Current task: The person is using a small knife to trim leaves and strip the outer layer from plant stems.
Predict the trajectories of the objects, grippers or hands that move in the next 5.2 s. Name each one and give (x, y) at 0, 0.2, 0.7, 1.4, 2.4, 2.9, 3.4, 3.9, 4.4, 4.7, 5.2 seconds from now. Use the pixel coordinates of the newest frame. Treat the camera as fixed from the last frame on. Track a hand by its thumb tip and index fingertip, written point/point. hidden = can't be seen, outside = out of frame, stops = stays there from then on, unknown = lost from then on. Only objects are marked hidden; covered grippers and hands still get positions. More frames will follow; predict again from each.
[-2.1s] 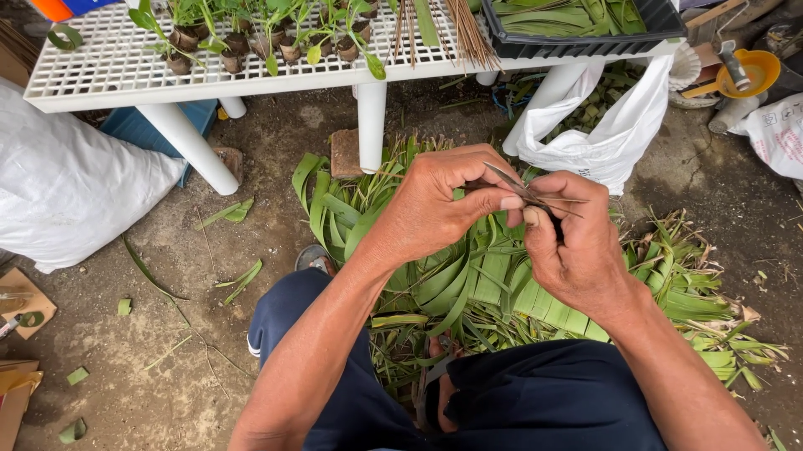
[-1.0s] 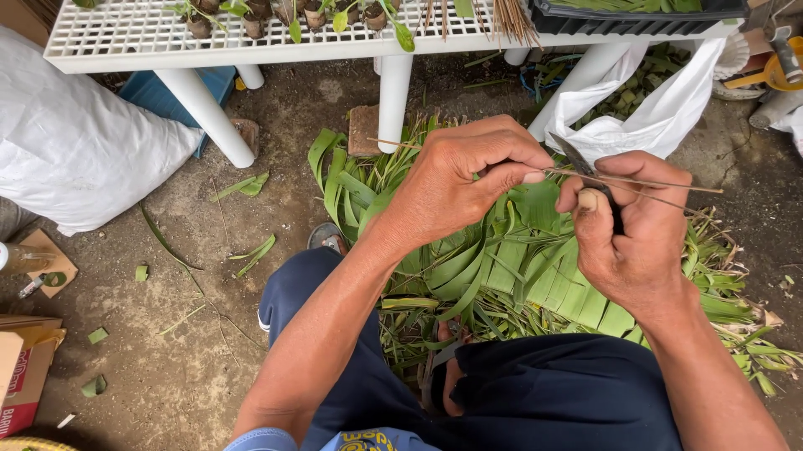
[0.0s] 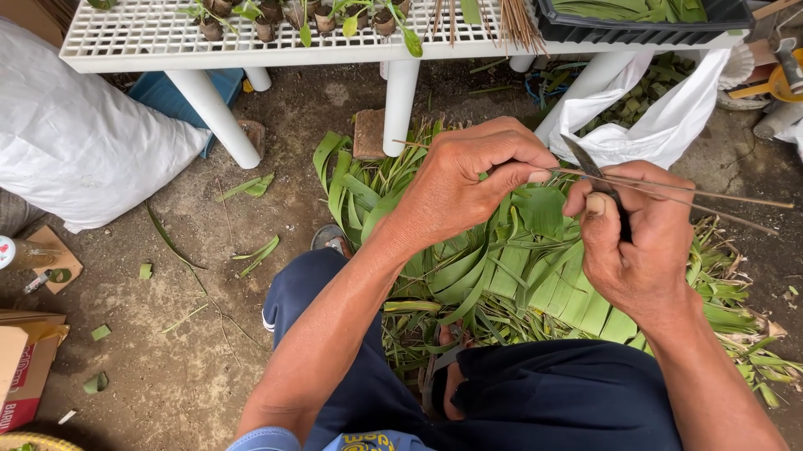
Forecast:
small black-handled knife: (600, 182) (600, 188) (588, 183) (600, 186) (599, 182) (571, 187) (594, 183) (581, 183) (592, 179) (595, 181) (557, 175)
thin brown plant stem: (596, 178) (599, 184) (623, 183) (627, 183) (633, 180) (638, 192) (637, 179) (652, 175) (651, 173) (650, 175) (653, 140)
left hand: (534, 168)/(556, 159) (531, 175)/(557, 165) (539, 174)/(555, 157) (538, 170)/(551, 171) (537, 169)/(556, 164) (545, 179)/(556, 197) (537, 173)/(553, 169) (538, 178)/(556, 163) (529, 163)/(548, 161) (533, 165)/(548, 166) (555, 180)/(549, 132)
right hand: (591, 194)/(596, 189) (593, 204)/(615, 183) (584, 193)/(569, 211) (596, 201)/(606, 176) (591, 193)/(590, 180) (571, 199)/(555, 217) (587, 196)/(596, 179) (575, 189)/(563, 213) (590, 196)/(615, 181) (590, 197)/(611, 183) (559, 191)/(559, 173)

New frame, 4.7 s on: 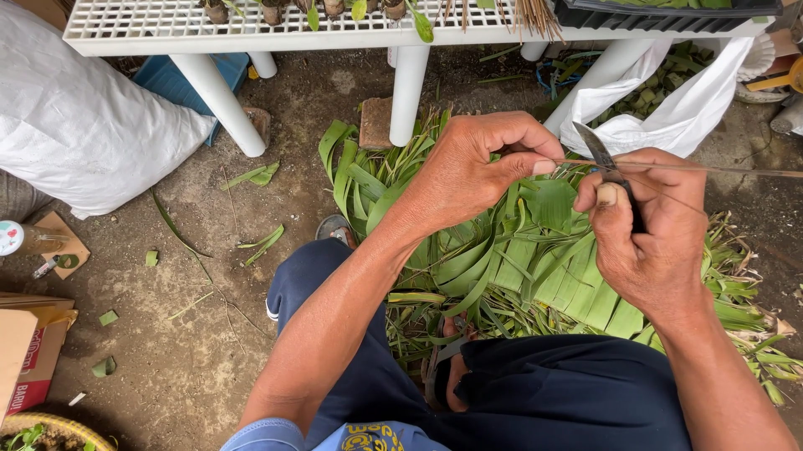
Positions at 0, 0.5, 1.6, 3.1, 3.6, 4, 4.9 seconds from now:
small black-handled knife: (611, 173) (571, 166) hidden (531, 128) (514, 107) (515, 102) (583, 101)
thin brown plant stem: (671, 167) (675, 130) (545, 37) (494, 88) (480, 70) (483, 49) (572, 53)
left hand: (547, 155)/(563, 157) (571, 171)/(565, 121) (578, 117)/(582, 121) (499, 66)/(496, 51) (485, 66)/(481, 26) (484, 60)/(484, 28) (523, 130)/(529, 116)
right hand: (606, 190)/(629, 175) (572, 183)/(573, 165) (564, 227)/(555, 218) (498, 137)/(496, 141) (480, 117)/(478, 116) (486, 106)/(482, 108) (547, 99)/(543, 104)

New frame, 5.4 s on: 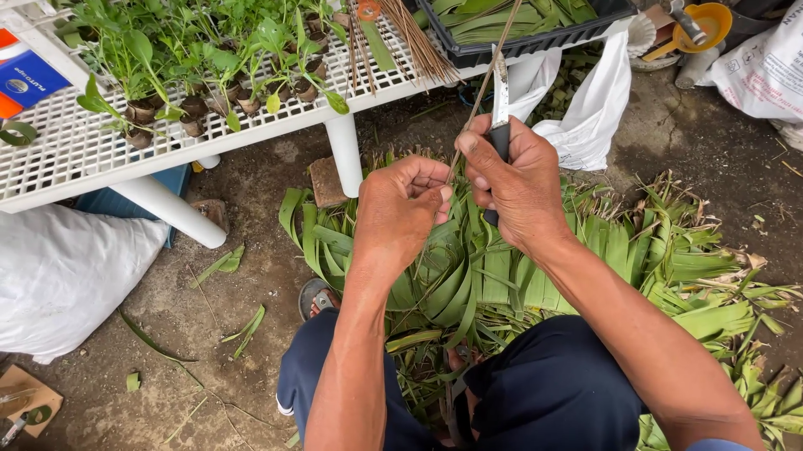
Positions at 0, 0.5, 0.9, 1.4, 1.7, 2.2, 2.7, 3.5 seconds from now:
thin brown plant stem: (474, 113) (482, 110) (475, 116) (475, 117) (475, 114) (478, 125) (471, 125) (469, 138)
left hand: (445, 192)/(453, 181) (444, 192)/(453, 180) (440, 192)/(453, 181) (456, 186)/(469, 172) (456, 192)/(466, 178) (452, 197)/(465, 190) (453, 189)/(464, 178) (454, 184)/(460, 182)

